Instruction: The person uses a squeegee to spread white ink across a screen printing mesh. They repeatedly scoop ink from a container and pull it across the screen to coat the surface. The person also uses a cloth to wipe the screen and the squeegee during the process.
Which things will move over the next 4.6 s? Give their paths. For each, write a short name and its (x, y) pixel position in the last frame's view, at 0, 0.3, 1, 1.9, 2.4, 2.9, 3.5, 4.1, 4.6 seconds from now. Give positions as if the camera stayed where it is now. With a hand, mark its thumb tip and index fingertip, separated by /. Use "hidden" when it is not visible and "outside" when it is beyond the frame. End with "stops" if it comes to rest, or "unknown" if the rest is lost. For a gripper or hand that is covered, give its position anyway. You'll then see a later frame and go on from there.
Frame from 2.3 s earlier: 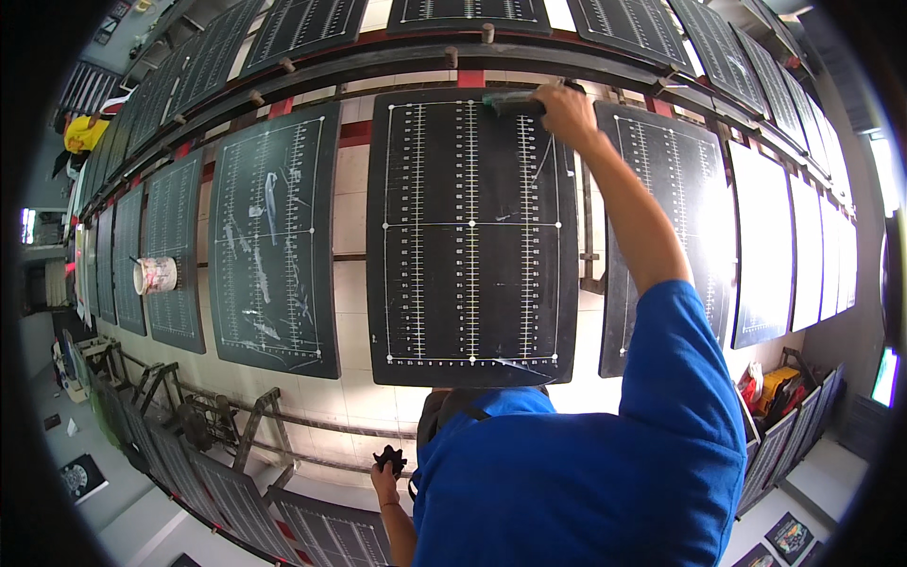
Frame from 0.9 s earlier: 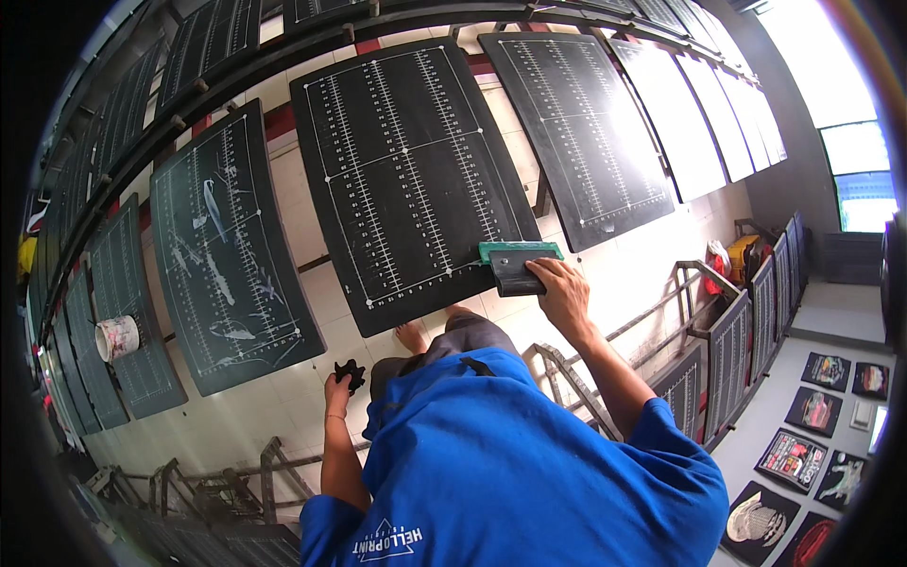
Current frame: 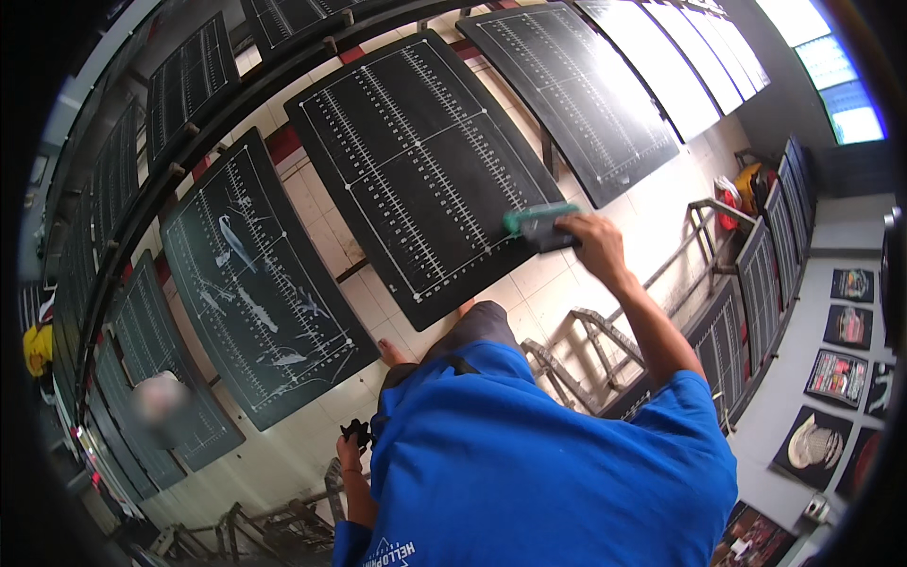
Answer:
black squeegee with green blade: (546, 227) (551, 204) (443, 319) (231, 360) (443, 217) (622, 206) (638, 116) (621, 91) (639, 82)
small black cloth: (356, 432) (322, 426) (323, 402) (305, 455) (290, 329) (374, 274) (416, 344) (541, 259) (483, 70)
left hand: (355, 430)/(354, 429) (322, 425)/(323, 423) (322, 404)/(323, 401) (302, 458)/(304, 451) (289, 344)/(280, 326) (380, 285)/(368, 284) (420, 343)/(414, 345) (550, 257)/(542, 259) (489, 79)/(480, 73)
right hand: (579, 236)/(561, 222) (574, 226)/(565, 209) (451, 346)/(460, 330) (248, 350)/(234, 343) (445, 257)/(444, 235) (628, 229)/(623, 221) (651, 137)/(644, 130) (639, 104)/(627, 99) (655, 97)/(645, 91)

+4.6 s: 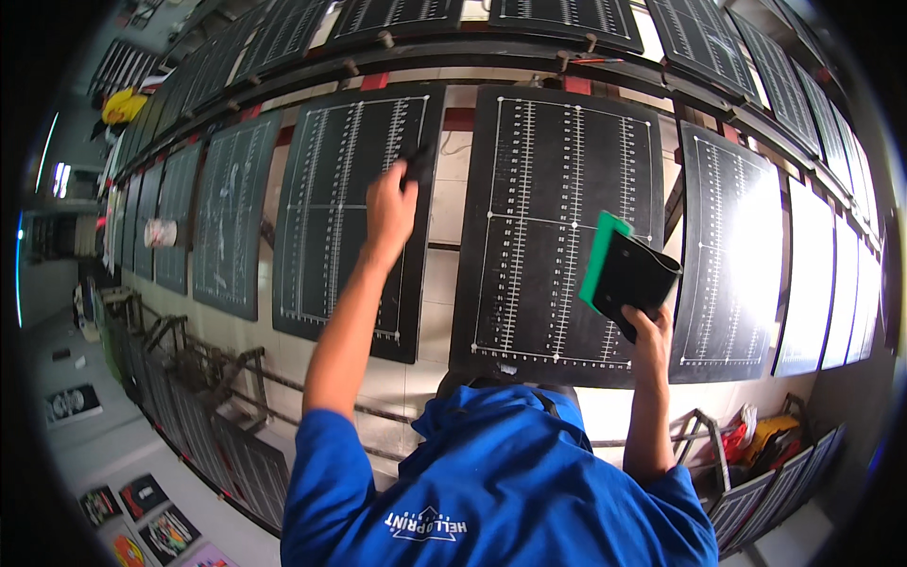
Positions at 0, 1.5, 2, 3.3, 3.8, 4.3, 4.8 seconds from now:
black squeegee with green blade: (628, 276) (621, 369) (610, 397) (565, 446) (512, 445) (492, 472) (504, 447)
small black cloth: (417, 166) (440, 221) (430, 350) (460, 159) (443, 326) (449, 329) hidden
left hand: (413, 180)/(411, 168) (423, 225)/(441, 228) (416, 358)/(427, 357) (448, 153)/(448, 155) (429, 313)/(430, 315) (438, 332)/(440, 332) (390, 371)/(391, 370)
right hand: (628, 311)/(629, 293) (609, 400)/(615, 387) (602, 426)/(607, 413) (549, 466)/(562, 454) (491, 466)/(509, 453) (474, 488)/(491, 477) (487, 462)/(501, 453)

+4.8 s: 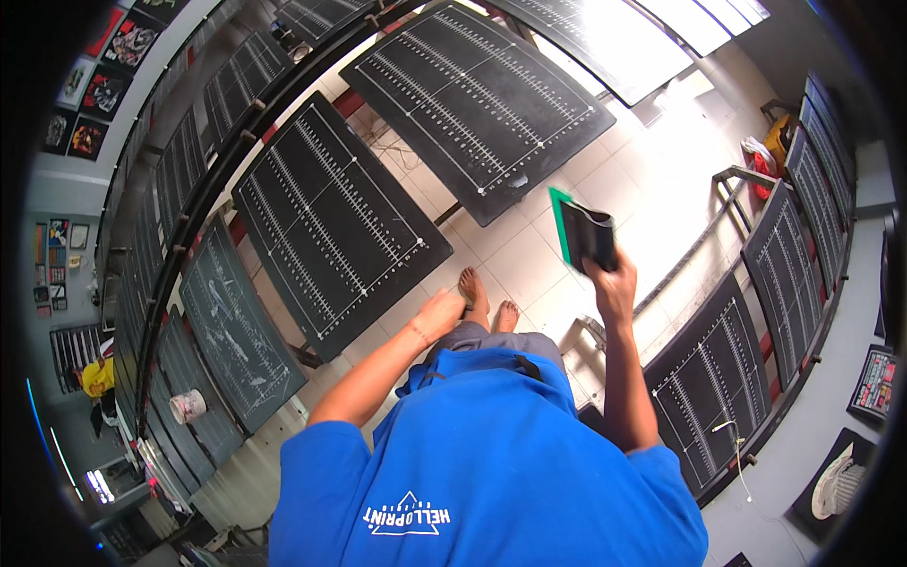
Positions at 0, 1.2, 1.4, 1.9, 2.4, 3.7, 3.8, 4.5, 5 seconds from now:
black squeegee with green blade: (584, 234) (373, 169) (313, 137) (349, 166) (388, 291) (213, 323) (231, 372) (239, 387) (196, 305)
small black cloth: hidden (358, 414) (382, 446) (395, 471) (340, 441) (332, 489) (326, 485) (294, 459) (304, 445)
left hand: (451, 312)/(452, 312) (355, 414)/(360, 414) (380, 450)/(384, 452) (395, 473)/(400, 480) (335, 439)/(339, 439) (327, 488)/(332, 490) (320, 478)/(325, 478) (291, 455)/(294, 456) (299, 444)/(303, 443)
right hand: (587, 261)/(589, 245) (393, 186)/(389, 168) (333, 137)/(325, 128) (371, 170)/(352, 159) (403, 316)/(392, 296) (223, 329)/(222, 324) (243, 383)/(233, 371) (251, 396)/(237, 386) (210, 312)/(200, 306)

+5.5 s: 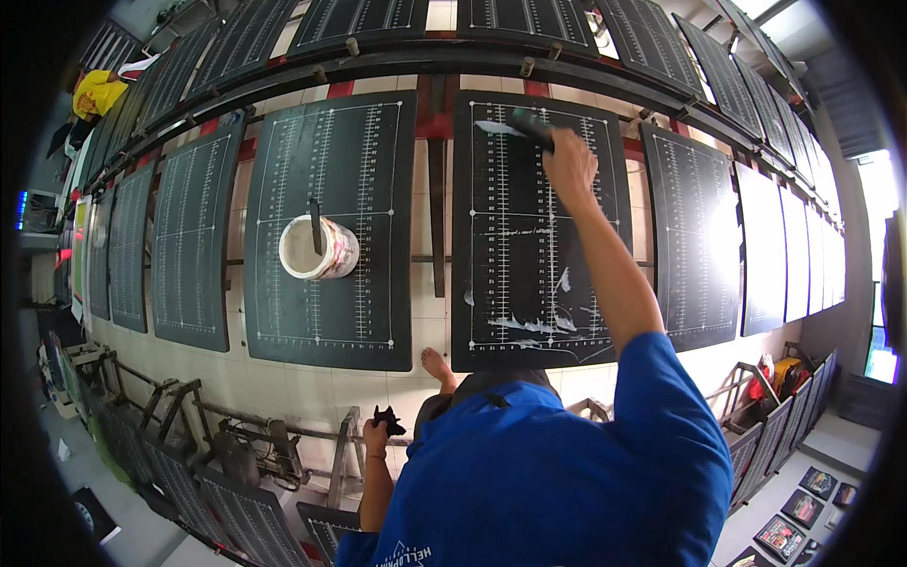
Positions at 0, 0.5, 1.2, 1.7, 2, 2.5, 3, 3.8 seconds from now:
black squeegee with green blade: (534, 129) (487, 223) (519, 360) (560, 159) (551, 220) (538, 124) (529, 198) (586, 258)
right hand: (553, 154)/(553, 137) (509, 245)/(495, 223) (536, 386)/(527, 360) (578, 185)/(571, 162) (565, 249)/(557, 221) (557, 149)/(549, 127) (552, 220)/(533, 196) (605, 285)/(601, 257)

